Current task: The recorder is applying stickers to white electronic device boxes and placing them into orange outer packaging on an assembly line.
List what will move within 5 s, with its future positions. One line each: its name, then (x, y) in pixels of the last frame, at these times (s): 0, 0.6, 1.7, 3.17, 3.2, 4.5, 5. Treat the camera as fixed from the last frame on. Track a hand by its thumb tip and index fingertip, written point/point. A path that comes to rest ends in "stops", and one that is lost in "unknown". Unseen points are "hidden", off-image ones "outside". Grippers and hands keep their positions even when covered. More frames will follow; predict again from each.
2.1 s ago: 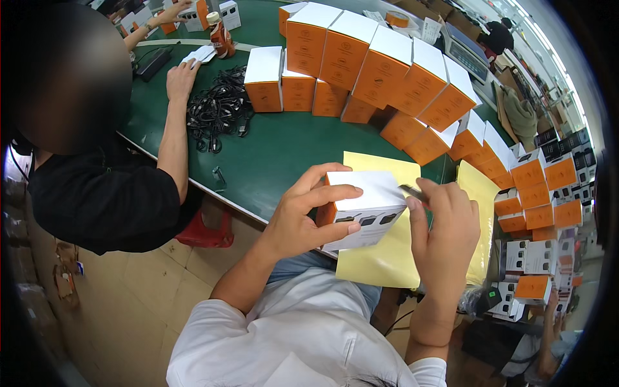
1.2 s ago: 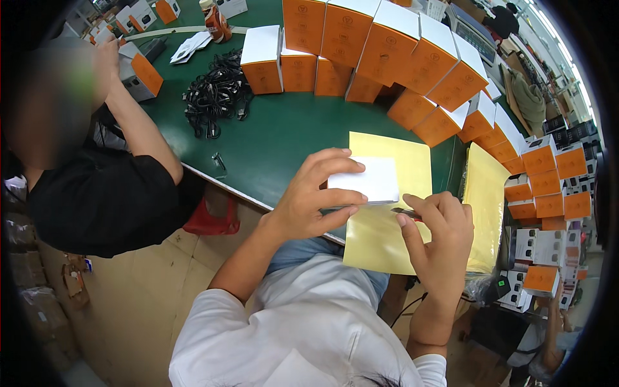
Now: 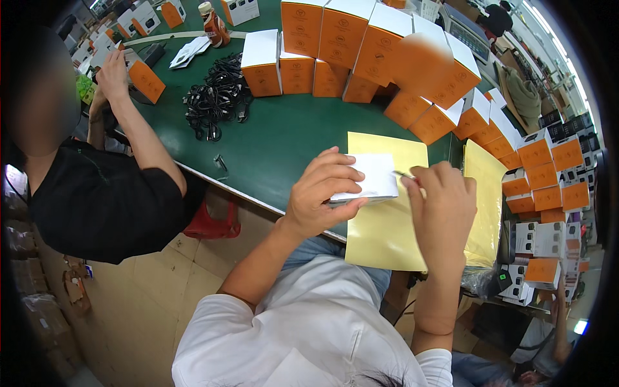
white and orange product box: (362, 178) (358, 178) (360, 174) (301, 124) (301, 124) (301, 124) (321, 172)
red utility knife: (422, 184) (409, 191) (440, 217) (402, 211) (402, 211) (444, 226) (419, 213)
yellow sticker sheet: (388, 202) (388, 202) (388, 202) (393, 185) (393, 185) (400, 181) (400, 181)
left hand: (361, 201)/(357, 191) (363, 203)/(352, 173) (349, 196)/(357, 183) (374, 222)/(389, 198) (373, 222)/(389, 198) (364, 187)/(374, 137) (281, 150)/(295, 129)
right hand: (404, 184)/(417, 173) (377, 195)/(381, 185) (428, 218)/(435, 202) (402, 214)/(400, 205) (401, 214)/(399, 205) (423, 224)/(432, 221) (394, 209)/(405, 203)

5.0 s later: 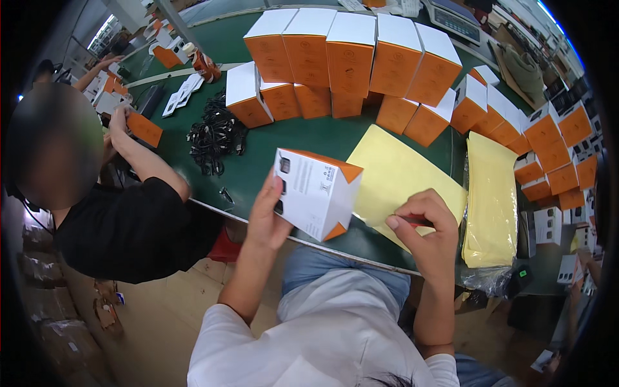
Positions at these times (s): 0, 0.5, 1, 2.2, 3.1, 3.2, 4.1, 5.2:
white and orange product box: (317, 193) (343, 209) (343, 212) (451, 62) (451, 62) (451, 62) hidden hidden
white and orange product box: (435, 66) (435, 66) (435, 66) (435, 66) (288, 166) stops
red utility knife: (416, 223) (403, 221) (423, 214) (428, 267) (439, 228) (441, 220) (419, 236) (443, 246)
left hand: (276, 178)/(290, 155) (305, 190)/(323, 176) (307, 191)/(327, 180) (474, 64)/(437, 26) (297, 173)/(295, 135) (314, 171)/(308, 131) (390, 247)/(405, 222) (332, 221)/(354, 206)
right hand: (389, 223)/(400, 216) (376, 221)/(387, 215) (373, 222)/(404, 211) (437, 246)/(436, 245) (429, 231)/(434, 221) (437, 223)/(439, 215) (414, 237)/(410, 232) (420, 244)/(427, 241)

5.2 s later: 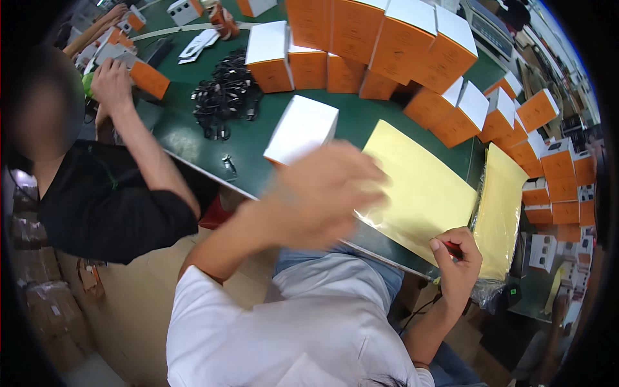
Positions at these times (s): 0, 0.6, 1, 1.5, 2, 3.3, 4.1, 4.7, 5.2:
white and orange product box: (302, 134) (305, 139) (312, 147) (348, 188) (354, 200) (363, 193) stops
red utility knife: (452, 249) (430, 242) (422, 223) (413, 193) (442, 205) (420, 231) (414, 239) (421, 237) (411, 228)
left hand: (350, 209)/(378, 197) (280, 151)/(307, 108) (306, 165)/(309, 136) (342, 195)/(348, 165) (350, 209)/(355, 177) (364, 231)/(366, 211) (364, 227)/(368, 211) (358, 232)/(372, 193) (357, 228)/(367, 189)
right hand: (429, 243)/(437, 241) (406, 237)/(413, 234) (391, 220)/(401, 215) (381, 186)/(393, 185) (392, 189)/(405, 186) (392, 226)/(398, 222) (397, 235)/(399, 232) (407, 235)/(411, 231) (398, 225)/(402, 221)

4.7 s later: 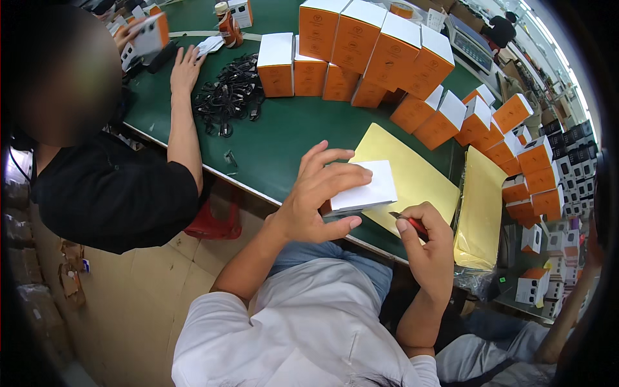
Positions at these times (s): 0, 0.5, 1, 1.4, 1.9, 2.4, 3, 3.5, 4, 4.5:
white and orange product box: (360, 188) (359, 188) (362, 188) (363, 187) (361, 186) (361, 183) (360, 185) (287, 129) (278, 132) (278, 132)
red utility knife: (413, 223) (403, 216) (400, 215) (428, 201) (397, 187) (405, 191) (408, 209) (443, 217) (427, 204) (415, 211)
yellow sticker sheet: (397, 181) (397, 181) (397, 181) (397, 181) (397, 181) (397, 181) (397, 181) (397, 181) (396, 195) (391, 196)
left hand: (355, 220)/(368, 182) (353, 217)/(363, 179) (369, 210)/(362, 184) (367, 211)/(358, 177) (369, 209)/(358, 173) (369, 208)/(368, 190) (353, 211)/(364, 198) (293, 145)/(292, 129) (375, 222)/(398, 191) (382, 225)/(402, 189)
right hand: (400, 221)/(403, 219) (391, 214)/(394, 211) (389, 214)/(395, 211) (419, 204)/(429, 198) (381, 191)/(388, 182) (379, 187)/(388, 179) (389, 209)/(389, 198) (440, 219)/(439, 201) (424, 205)/(422, 197) (410, 211)/(408, 205)

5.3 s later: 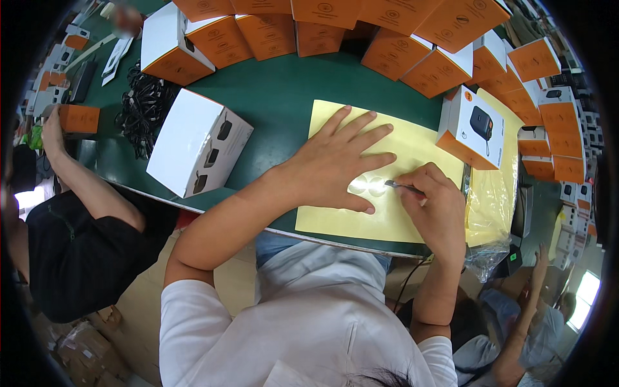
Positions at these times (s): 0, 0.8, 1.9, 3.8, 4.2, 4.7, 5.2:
white and orange product box: (199, 143) (199, 143) (314, 185) (549, 248) (539, 233) stops
white and orange product box: (470, 129) (470, 129) (470, 129) (470, 129) (483, 137) (362, 131) (205, 114)
red utility knife: (411, 189) (450, 202) (401, 221) (441, 195) (441, 195) (441, 195) (402, 160)
left hand: (372, 207)/(393, 157) (336, 195)/(331, 139) (265, 175)/(274, 134) (480, 169)/(499, 122) (469, 169)/(499, 108) (319, 201)/(332, 95) (219, 134)/(186, 115)
right hand: (401, 192)/(404, 185) (427, 197)/(440, 199) (368, 216)/(385, 213) (542, 253)/(559, 253) (539, 236)/(552, 256) (343, 177)/(420, 87) (407, 172)/(413, 161)

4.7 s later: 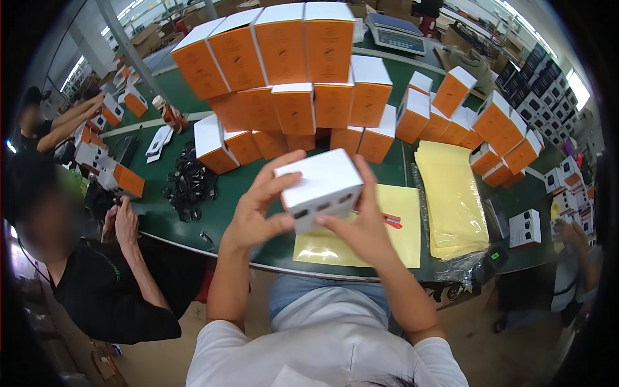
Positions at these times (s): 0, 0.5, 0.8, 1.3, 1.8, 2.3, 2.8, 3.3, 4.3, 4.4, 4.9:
white and orange product box: (319, 189) (236, 189) (236, 189) (236, 189) (236, 189) (236, 189) (236, 189) (236, 189) (236, 189) (236, 189) (283, 219)
red utility knife: (385, 220) (373, 215) (385, 219) (369, 237) (369, 242) (376, 243) (369, 232) (368, 238) (396, 225) (395, 224) (369, 215)
yellow sticker sheet: (360, 225) (360, 225) (358, 223) (352, 230) (350, 233) (349, 232) (348, 229) stops
left hand: (300, 226)/(297, 171) (242, 207)/(223, 191) (321, 254)/(326, 228) (341, 262)/(345, 224) (342, 265)/(346, 224) (344, 264)/(347, 224) (342, 261)/(338, 218) (344, 261)/(339, 217) (274, 232)/(262, 208) (261, 224)/(249, 198) (287, 235)/(282, 213)
right hand: (318, 221)/(354, 157) (376, 221)/(378, 211) (381, 222)/(379, 216) (363, 237)/(359, 230) (359, 242)/(355, 235) (349, 247)/(359, 241) (359, 236)/(362, 230) (357, 240)/(353, 235) (366, 230)/(375, 226) (367, 231)/(375, 227) (337, 224)/(348, 218)

